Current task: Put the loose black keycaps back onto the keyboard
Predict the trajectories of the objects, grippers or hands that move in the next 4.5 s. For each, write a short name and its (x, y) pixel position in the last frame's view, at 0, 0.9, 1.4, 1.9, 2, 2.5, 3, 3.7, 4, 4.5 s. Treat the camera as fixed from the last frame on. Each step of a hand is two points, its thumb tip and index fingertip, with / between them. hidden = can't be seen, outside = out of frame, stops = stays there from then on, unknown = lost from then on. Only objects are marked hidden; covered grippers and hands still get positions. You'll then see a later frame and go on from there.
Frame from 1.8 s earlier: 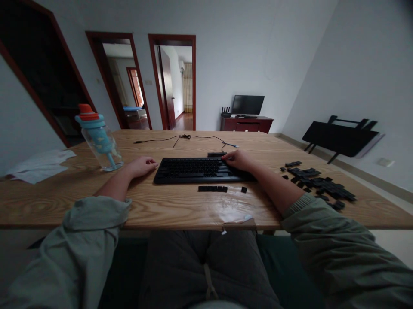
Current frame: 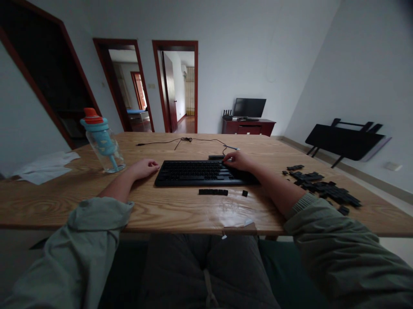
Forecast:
small black keycap: (224, 163) (224, 162) (224, 162) (224, 162) (224, 161) (231, 159) stops
left hand: (160, 168)/(158, 170) (162, 168)/(158, 170) (161, 169)/(158, 170) (180, 156)/(180, 155) (201, 157)/(202, 156) (223, 163)/(225, 163) (228, 162)/(229, 162) (227, 162)/(229, 163) (222, 163)/(229, 165) (222, 154)/(230, 154)
right hand: (225, 163)/(223, 163) (228, 163)/(224, 162) (228, 165)/(222, 164) (229, 165)/(222, 162) (230, 163)/(223, 160) (241, 155)/(234, 152) (239, 156)/(234, 154) (236, 163)/(229, 162) (235, 164)/(228, 161) (239, 156)/(234, 154)

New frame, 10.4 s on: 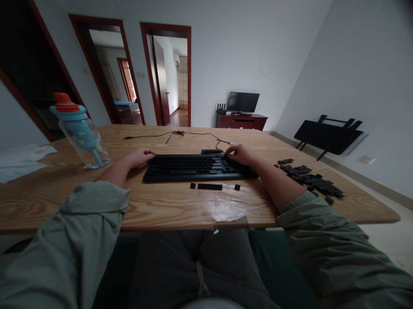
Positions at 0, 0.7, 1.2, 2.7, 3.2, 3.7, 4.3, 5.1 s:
small black keycap: hidden hidden hidden (297, 193) (298, 181) (289, 168) (217, 143) (217, 154)
right hand: (228, 156)/(224, 155) (228, 156)/(223, 156) (230, 160)/(225, 158) (300, 199)/(292, 194) (296, 186)/(294, 180) (293, 172)/(288, 165) (217, 145)/(215, 143) (216, 154)/(216, 156)

